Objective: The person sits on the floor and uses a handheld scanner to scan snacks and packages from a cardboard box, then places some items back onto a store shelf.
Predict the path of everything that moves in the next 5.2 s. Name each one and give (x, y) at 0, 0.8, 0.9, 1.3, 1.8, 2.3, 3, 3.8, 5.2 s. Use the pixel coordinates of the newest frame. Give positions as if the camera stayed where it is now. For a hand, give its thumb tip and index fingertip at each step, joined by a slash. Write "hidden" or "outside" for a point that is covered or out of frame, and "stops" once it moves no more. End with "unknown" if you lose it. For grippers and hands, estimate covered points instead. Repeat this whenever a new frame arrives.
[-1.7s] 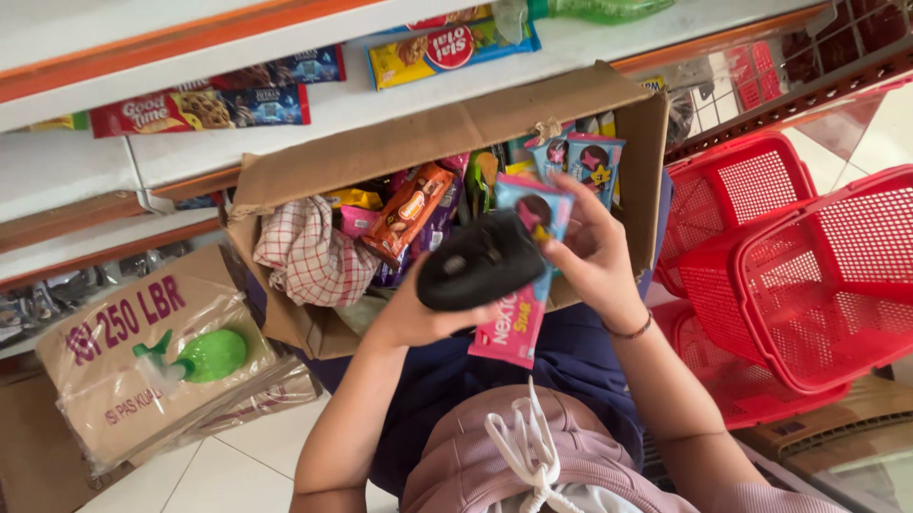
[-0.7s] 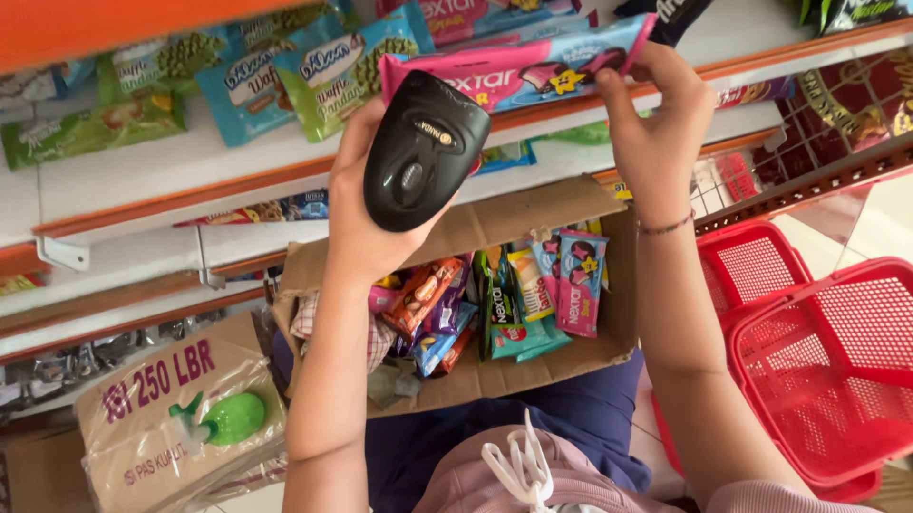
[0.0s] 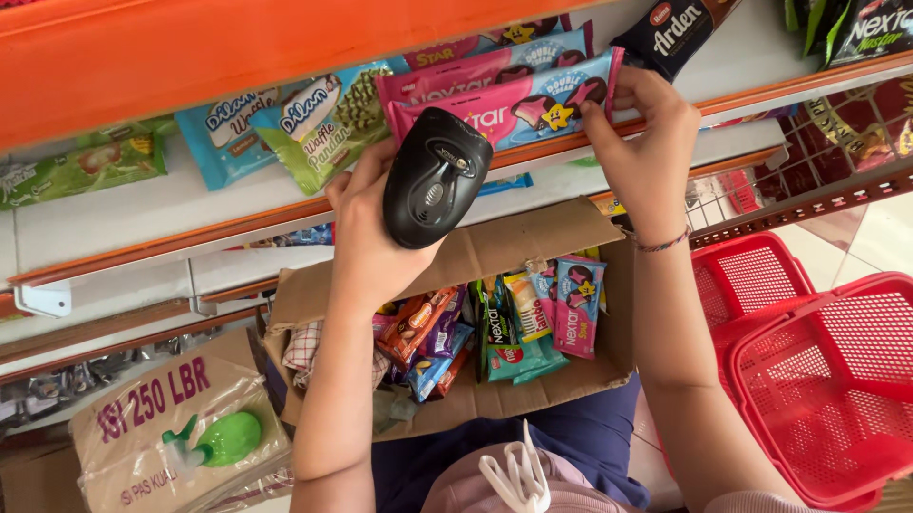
black handheld barcode scanner: (435, 177) (470, 329) (493, 347) (508, 339) (511, 355) (471, 329) (460, 364) (504, 471) (438, 142)
pink and blue Nextar Star packet: (506, 111) (509, 75) stops
pink and blue Nextar Star packet: (576, 306) (576, 306) (576, 306) (586, 303) (600, 391) (555, 354) (558, 335) (533, 360) (539, 107)
left hand: (447, 215)/(434, 168) (483, 335)/(460, 289) (507, 357)/(500, 325) (525, 360)/(515, 333) (514, 387)/(519, 313) (494, 362)/(477, 313) (472, 392)/(465, 369) (526, 505)/(544, 440) (456, 186)/(442, 128)
right hand: (588, 104)/(602, 78) (597, 276)/(631, 255) (572, 311)/(612, 281) (570, 309)/(613, 274) (568, 356)/(541, 342) (589, 345)/(570, 330) (609, 338)/(591, 324) (577, 438)/(542, 367) (600, 95)/(613, 77)

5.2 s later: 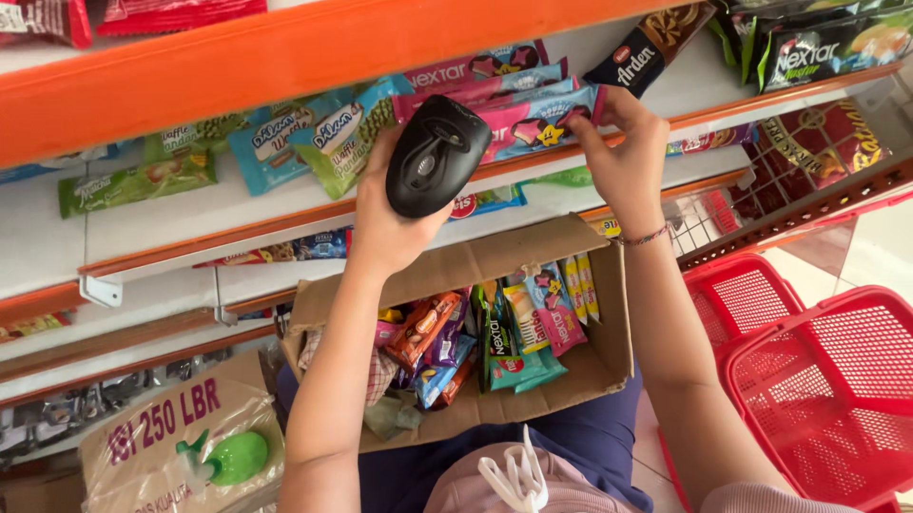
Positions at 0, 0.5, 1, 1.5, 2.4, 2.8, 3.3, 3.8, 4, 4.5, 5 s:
black handheld barcode scanner: (435, 157) (436, 156) (443, 163) (457, 316) (491, 354) (500, 353) (457, 376) (460, 399) (473, 408) (500, 479) (408, 381)
pink and blue Nextar Star packet: (521, 125) (510, 125) (512, 134) (499, 150) stops
pink and blue Nextar Star packet: (553, 308) (553, 308) (553, 308) (553, 308) (550, 315) (569, 395) (545, 354) (547, 349) (543, 350) (499, 318) (479, 324)
left hand: (451, 194)/(439, 145) (451, 188)/(443, 150) (455, 190)/(446, 155) (471, 333)/(457, 288) (502, 380)/(495, 346) (518, 399)/(516, 345) (482, 402)/(473, 378) (483, 420)/(474, 402) (499, 434)/(487, 405) (520, 459)/(524, 400) (454, 393)/(448, 376)
right hand: (575, 118)/(585, 102) (573, 123)/(582, 98) (567, 131)/(586, 99) (583, 267)/(596, 249) (548, 331)/(543, 301) (552, 386)/(531, 335) (595, 365)/(585, 350) (603, 359)/(589, 349) (599, 372)/(585, 354) (520, 409)/(515, 367) (489, 409)/(470, 367)

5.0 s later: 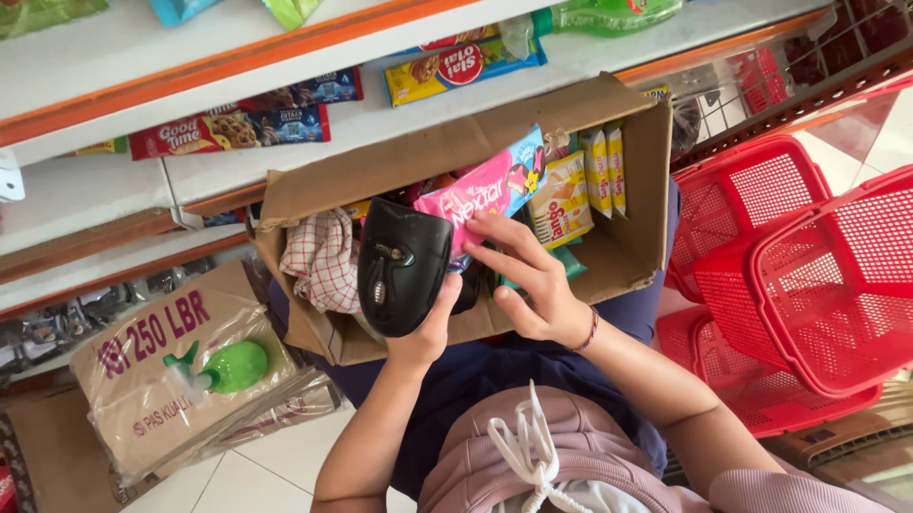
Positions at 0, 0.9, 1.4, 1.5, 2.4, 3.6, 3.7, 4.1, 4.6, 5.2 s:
black handheld barcode scanner: (402, 266) (410, 226) outside outside outside (450, 280) (463, 293) (494, 317) (476, 283) (500, 246)
pink and blue Nextar Star packet: (482, 195) (510, 182) outside outside outside hidden hidden hidden hidden hidden
black and green Nextar packet: (508, 191) (508, 191) (508, 191) (508, 191) (508, 191) (493, 214) (504, 221) (556, 218) (577, 226) (613, 280)
orange-brown biscuit packet: (420, 218) (420, 218) (420, 218) (420, 218) (420, 218) (446, 225) (462, 241) (495, 267) hidden hidden
left hand: (454, 278)/(447, 260) (444, 262)/(429, 210) (455, 36)/outside (456, 30)/outside (448, 16)/outside (457, 304)/(453, 278) (469, 320)/(465, 290) (481, 343)/(482, 313) (487, 319)/(477, 284) (516, 298)/(518, 230)
right hand: (495, 289)/(472, 245) (550, 174)/(570, 114) outside outside outside (500, 235)/(511, 188) (511, 231)/(528, 189) (578, 212)/(621, 169) (630, 220)/(663, 209) (549, 245)/(538, 245)

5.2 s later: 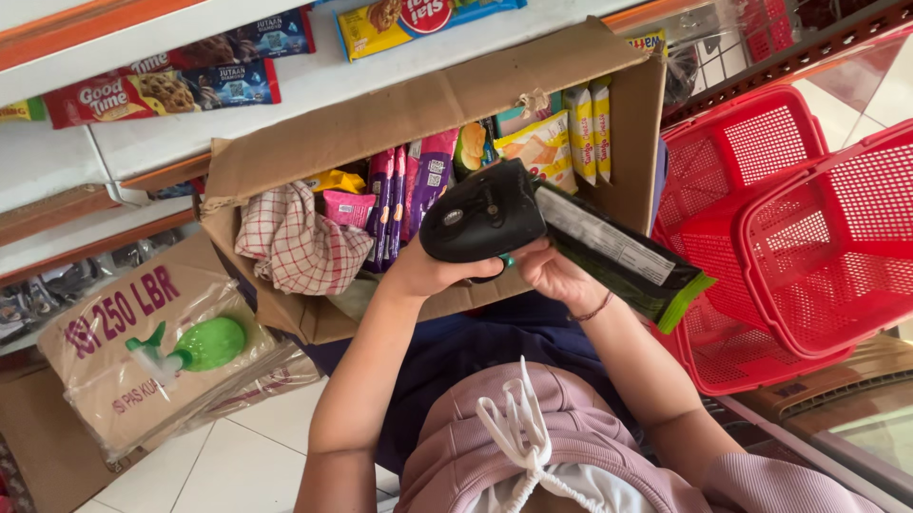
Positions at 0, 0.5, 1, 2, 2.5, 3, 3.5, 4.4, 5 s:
black handheld barcode scanner: (482, 214) (457, 197) (461, 233) (470, 193) (594, 206) (708, 77) outside outside outside
black and green Nextar packet: (606, 249) (566, 206) (582, 175) (550, 204) (694, 201) outside outside outside outside
left hand: (501, 271)/(501, 195) (484, 241)/(475, 187) (487, 260)/(481, 244) (501, 241)/(497, 197) (599, 267)/(612, 200) (705, 143)/(732, 29) outside outside outside
right hand: (537, 211)/(526, 210) (636, 199)/(580, 175) (633, 191)/(618, 171) (582, 273)/(587, 236) (660, 184)/(654, 163) outside outside outside outside

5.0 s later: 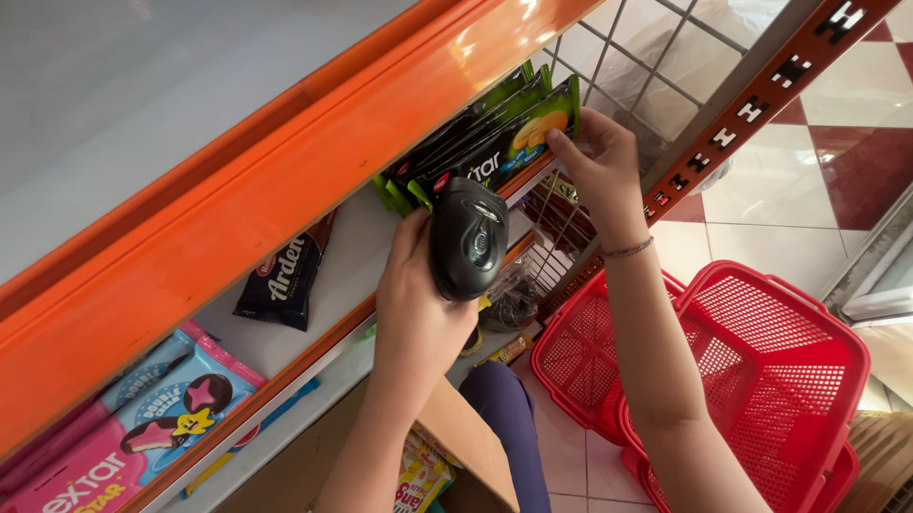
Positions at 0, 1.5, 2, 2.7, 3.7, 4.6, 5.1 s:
black handheld barcode scanner: (468, 238) outside outside outside outside outside outside
black and green Nextar packet: (367, 505) (367, 505) (367, 505) outside outside outside outside
left hand: (476, 268)/(450, 219) outside outside outside outside outside outside
right hand: (549, 133)/(548, 118) outside outside/(358, 478) outside outside outside outside

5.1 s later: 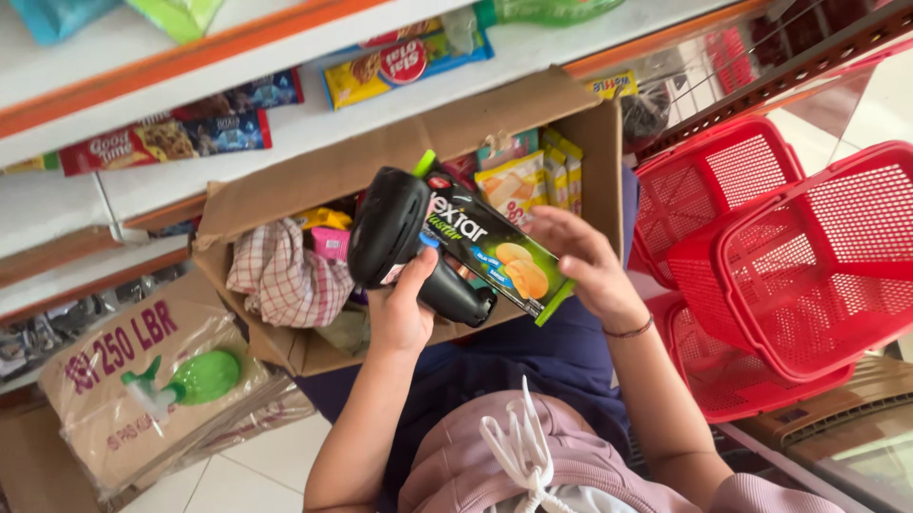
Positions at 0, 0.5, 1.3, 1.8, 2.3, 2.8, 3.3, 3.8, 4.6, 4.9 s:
black handheld barcode scanner: (391, 231) (501, 165) outside outside outside outside (464, 189) (390, 224) (428, 249) (395, 250)
black and green Nextar packet: (488, 239) (601, 115) outside outside outside outside hidden hidden hidden hidden
yellow Tango wafer packet: (514, 188) (514, 188) (514, 188) (514, 188) (514, 188) (514, 188) (514, 188) (514, 188) (485, 192) (507, 180)
pink and purple snack packet: (428, 191) (428, 191) (428, 191) (428, 191) (428, 191) (428, 191) (428, 191) (428, 191) (387, 202) (337, 203)
left hand: (430, 260)/(411, 222) (536, 204)/(504, 126) outside outside outside outside (484, 210)/(473, 196) (414, 243)/(403, 231) (435, 278)/(427, 253) (409, 273)/(398, 259)
right hand: (562, 262)/(535, 213) (690, 102)/(692, 76) outside outside outside outside (605, 135)/(611, 117) (471, 213)/(504, 146) (491, 222)/(491, 161) (521, 208)/(528, 156)

